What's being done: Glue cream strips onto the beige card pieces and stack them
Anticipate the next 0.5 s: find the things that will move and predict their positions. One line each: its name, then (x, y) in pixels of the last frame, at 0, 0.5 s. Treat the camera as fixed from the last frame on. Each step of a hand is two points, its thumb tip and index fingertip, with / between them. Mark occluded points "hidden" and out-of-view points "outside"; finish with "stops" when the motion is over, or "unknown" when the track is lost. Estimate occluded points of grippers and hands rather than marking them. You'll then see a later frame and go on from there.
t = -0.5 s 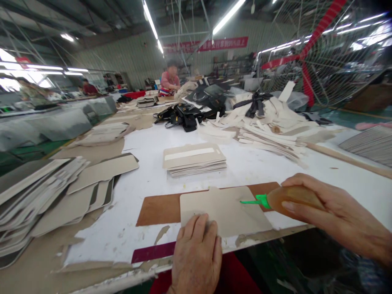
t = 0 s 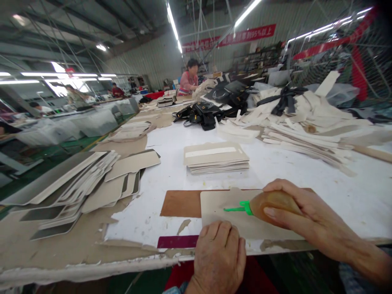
glue bottle with green nozzle: (271, 207) (249, 203)
right hand: (262, 207)/(264, 203) (242, 204)/(244, 201)

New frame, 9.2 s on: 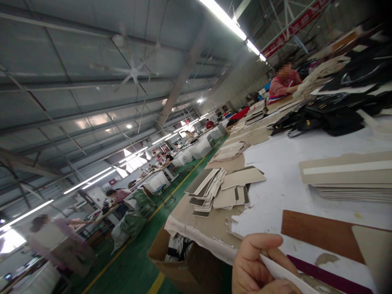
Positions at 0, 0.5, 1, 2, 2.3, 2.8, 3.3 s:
cream strip: (291, 278) hidden outside outside outside outside outside
left hand: (293, 288)/(276, 240) outside outside outside/(354, 236) outside/(355, 239) outside/(354, 234) (388, 238)/(350, 233)

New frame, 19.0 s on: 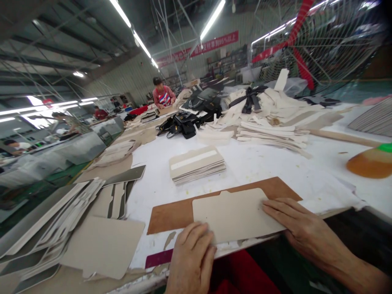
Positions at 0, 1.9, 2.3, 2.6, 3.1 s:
glue bottle with green nozzle: (372, 163) hidden (310, 193) (316, 196) (305, 194)
left hand: (205, 246)/(211, 236) (236, 233)/(240, 227) (250, 254)/(241, 226) (249, 248)/(242, 226) (247, 247)/(241, 227)

